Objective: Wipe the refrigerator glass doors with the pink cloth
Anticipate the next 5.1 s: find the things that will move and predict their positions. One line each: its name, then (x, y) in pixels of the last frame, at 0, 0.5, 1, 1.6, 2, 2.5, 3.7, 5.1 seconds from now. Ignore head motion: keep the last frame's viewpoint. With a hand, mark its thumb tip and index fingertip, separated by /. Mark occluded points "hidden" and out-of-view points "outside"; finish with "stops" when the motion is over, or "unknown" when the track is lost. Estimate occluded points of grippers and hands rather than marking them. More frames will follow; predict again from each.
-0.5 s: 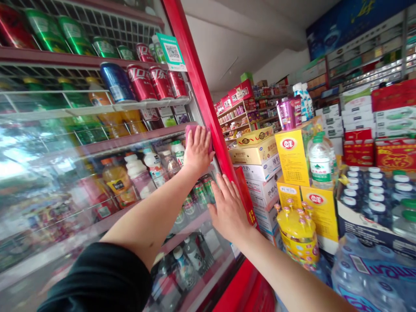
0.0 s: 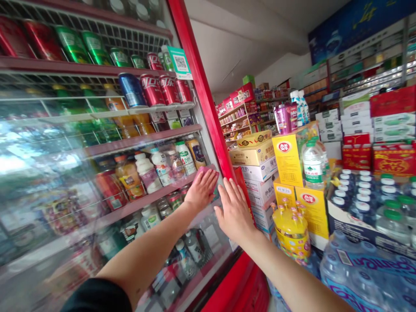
pink cloth: (205, 179) (172, 154) (166, 198) (118, 198) (76, 221) (59, 240) (19, 291) (107, 222)
left hand: (215, 194)/(218, 176) (189, 165)/(182, 142) (179, 215)/(182, 190) (143, 215)/(136, 188) (108, 239)/(103, 206) (99, 251)/(82, 222) (73, 288)/(42, 263) (144, 226)/(115, 207)
right hand: (219, 206)/(218, 186) (207, 211)/(208, 190) (189, 226)/(189, 202) (161, 238)/(160, 211) (138, 259)/(136, 227) (114, 279)/(114, 246) (118, 292)/(117, 259) (178, 242)/(180, 214)

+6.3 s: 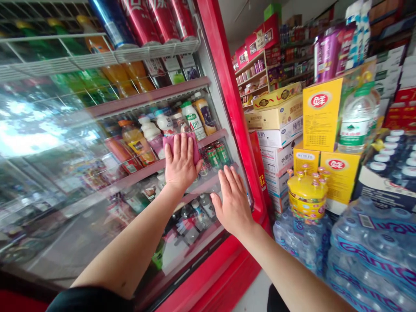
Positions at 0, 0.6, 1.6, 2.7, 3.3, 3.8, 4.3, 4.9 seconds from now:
pink cloth: (181, 147) (212, 134) (222, 124) outside outside outside (6, 221) outside
left hand: (203, 160)/(192, 137) (224, 150)/(222, 126) (236, 139)/(233, 115) (196, 289)/(213, 287) outside outside outside outside
right hand: (215, 193)/(219, 169) (228, 186)/(231, 163) (232, 200)/(236, 182) (228, 304)/(235, 310) outside outside outside/(18, 188) outside

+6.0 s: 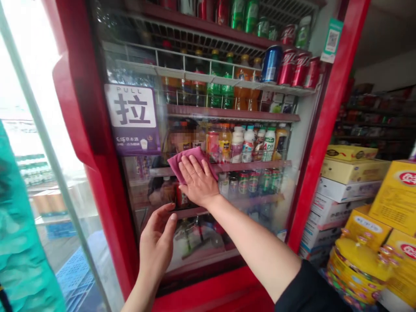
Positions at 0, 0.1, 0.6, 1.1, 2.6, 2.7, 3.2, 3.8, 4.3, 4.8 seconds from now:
pink cloth: (191, 166) (207, 161) (213, 166) (230, 163) (283, 160) (263, 163) (277, 155) (299, 171) (295, 158) (231, 137)
left hand: (177, 213)/(173, 206) (184, 210)/(178, 202) (188, 208)/(178, 191) (203, 206)/(192, 188) (222, 205)/(212, 184) (225, 204)/(215, 182) (229, 204)/(220, 184) (225, 210)/(219, 189) (219, 207)/(212, 186) (196, 211)/(184, 188)
right hand: (179, 186)/(177, 163) (195, 180)/(197, 158) (201, 181)/(204, 161) (217, 178)/(221, 159) (266, 166)/(280, 153) (250, 173)/(257, 156) (263, 164)/(273, 148) (289, 171)/(303, 167) (285, 158)/(299, 153) (215, 149)/(225, 130)

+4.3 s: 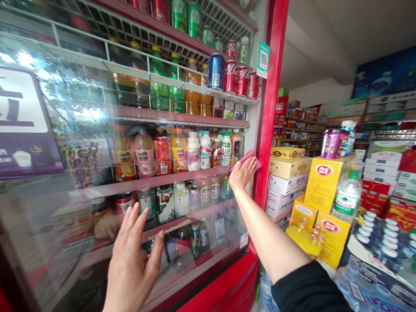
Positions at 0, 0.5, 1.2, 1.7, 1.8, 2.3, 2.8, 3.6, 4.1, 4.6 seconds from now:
pink cloth: (248, 163) (179, 145) (180, 136) (247, 136) (250, 136) (225, 125) (139, 117) (150, 110) (229, 109) (254, 117)
left hand: (161, 234)/(150, 209) (118, 252)/(95, 222) (154, 238)/(140, 210) unknown
right hand: (239, 164)/(251, 158) (160, 160)/(171, 137) (168, 156)/(167, 130) (236, 146)/(244, 129) (240, 145)/(248, 130) (210, 135)/(223, 120) (117, 136)/(125, 105) (136, 131)/(134, 99) (216, 120)/(224, 100) (245, 120)/(255, 113)

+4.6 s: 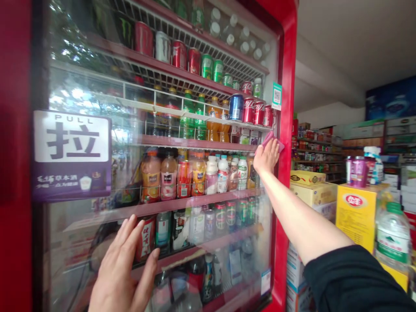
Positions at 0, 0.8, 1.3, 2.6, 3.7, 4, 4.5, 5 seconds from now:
pink cloth: (272, 144) (169, 123) (81, 108) (152, 219) (217, 208) (241, 205) (220, 217) (269, 197)
left hand: (154, 254)/(144, 223) (53, 305)/(22, 262) outside outside/(65, 282) (171, 280)/(163, 244) (195, 275)/(188, 238) (209, 273)/(202, 238) unknown
right hand: (264, 146)/(273, 140) (151, 139)/(160, 112) (56, 132)/(48, 96) (132, 248)/(130, 220) (202, 226)/(208, 205) (224, 215)/(237, 199) (210, 238)/(209, 218) (256, 206)/(265, 192)

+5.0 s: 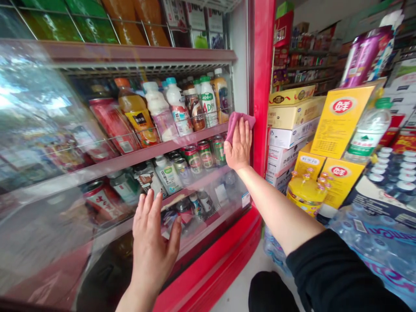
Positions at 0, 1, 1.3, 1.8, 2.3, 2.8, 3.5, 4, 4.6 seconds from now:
pink cloth: (240, 127) (98, 202) (134, 179) (64, 205) outside (99, 217) (22, 265) (115, 214) (186, 170)
right hand: (225, 142)/(235, 123) (89, 230)/(64, 208) (130, 206)/(113, 187) (35, 240)/(28, 204) outside (93, 248)/(57, 240) (15, 306)/outside (113, 241)/(79, 235) (175, 191)/(170, 172)

